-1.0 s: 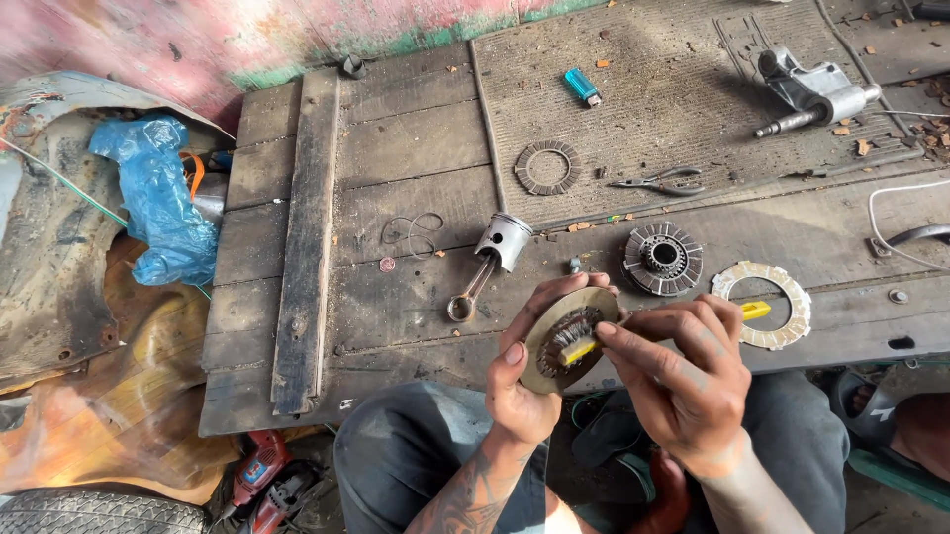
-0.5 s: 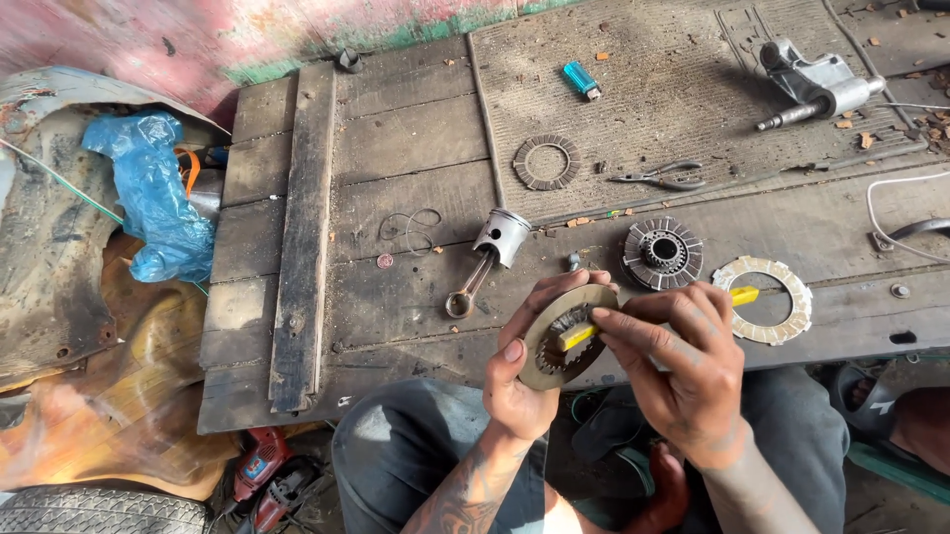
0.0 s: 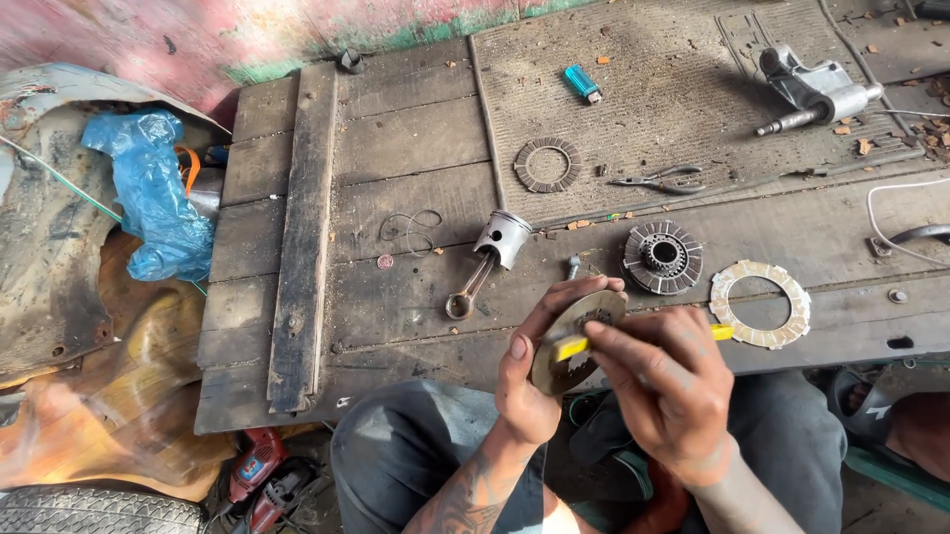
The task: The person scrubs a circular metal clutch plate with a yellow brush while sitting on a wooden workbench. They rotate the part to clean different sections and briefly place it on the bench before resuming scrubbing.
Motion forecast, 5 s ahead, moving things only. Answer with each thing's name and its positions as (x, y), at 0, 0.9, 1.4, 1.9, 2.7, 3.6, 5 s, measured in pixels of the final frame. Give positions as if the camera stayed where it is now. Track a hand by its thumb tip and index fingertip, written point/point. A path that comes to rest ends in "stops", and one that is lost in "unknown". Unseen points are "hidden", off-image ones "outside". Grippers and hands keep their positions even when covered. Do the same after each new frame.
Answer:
toothed metal clutch plate: (576, 341) (550, 319) (604, 295) (523, 306) (530, 317) (588, 346) (547, 312)
yellow wire brush: (641, 340) (678, 294) (663, 391) (637, 347) (658, 329) (654, 339) (596, 364)
left hand: (519, 341)/(600, 290) (481, 300)/(549, 252) (506, 296)/(565, 258) (449, 303)/(534, 233) (469, 324)/(529, 254) (521, 339)/(619, 289) (468, 321)/(561, 261)
right hand: (597, 353)/(592, 327) (675, 288)/(663, 282) (639, 344)/(645, 332) (624, 376)/(619, 323) (616, 317)/(625, 310) (611, 327)/(621, 323) (559, 354)/(561, 357)

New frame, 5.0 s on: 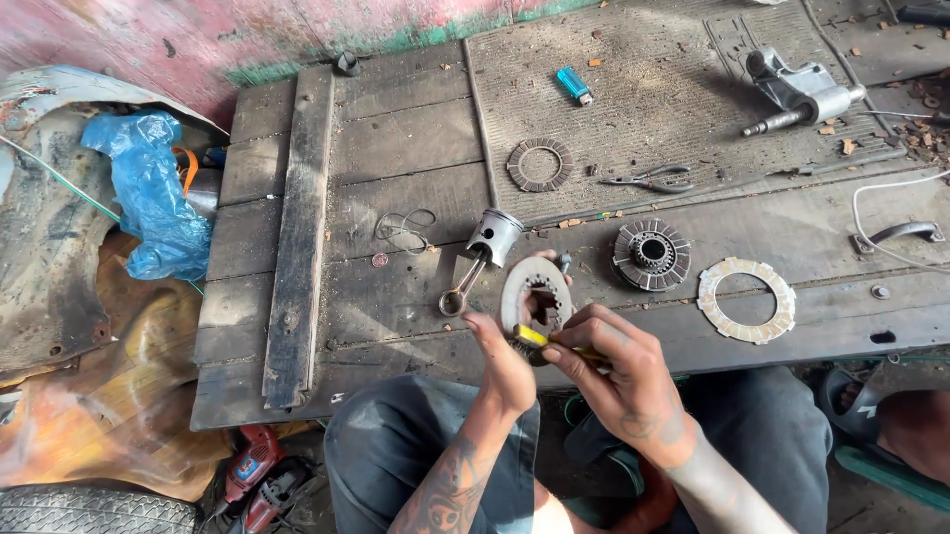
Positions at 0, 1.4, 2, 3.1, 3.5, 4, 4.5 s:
toothed metal clutch plate: (536, 304) (528, 315) (568, 332) (512, 310) (562, 327) (578, 343) (589, 342)
yellow wire brush: (582, 353) (630, 338) (628, 330) (641, 327) (624, 334) (633, 328) (643, 319)
left hand: (459, 312)/(550, 255) (456, 333)/(539, 257) (504, 338)/(590, 280) (444, 312)/(524, 247) (514, 313)/(583, 268) (569, 332)/(594, 278) (638, 360)/(613, 276)
right hand: (546, 343)/(548, 346) (593, 332)/(603, 326) (589, 321)/(599, 319) (595, 312)/(600, 305) (575, 316)/(583, 317) (582, 316)/(587, 314) (588, 306)/(598, 306)

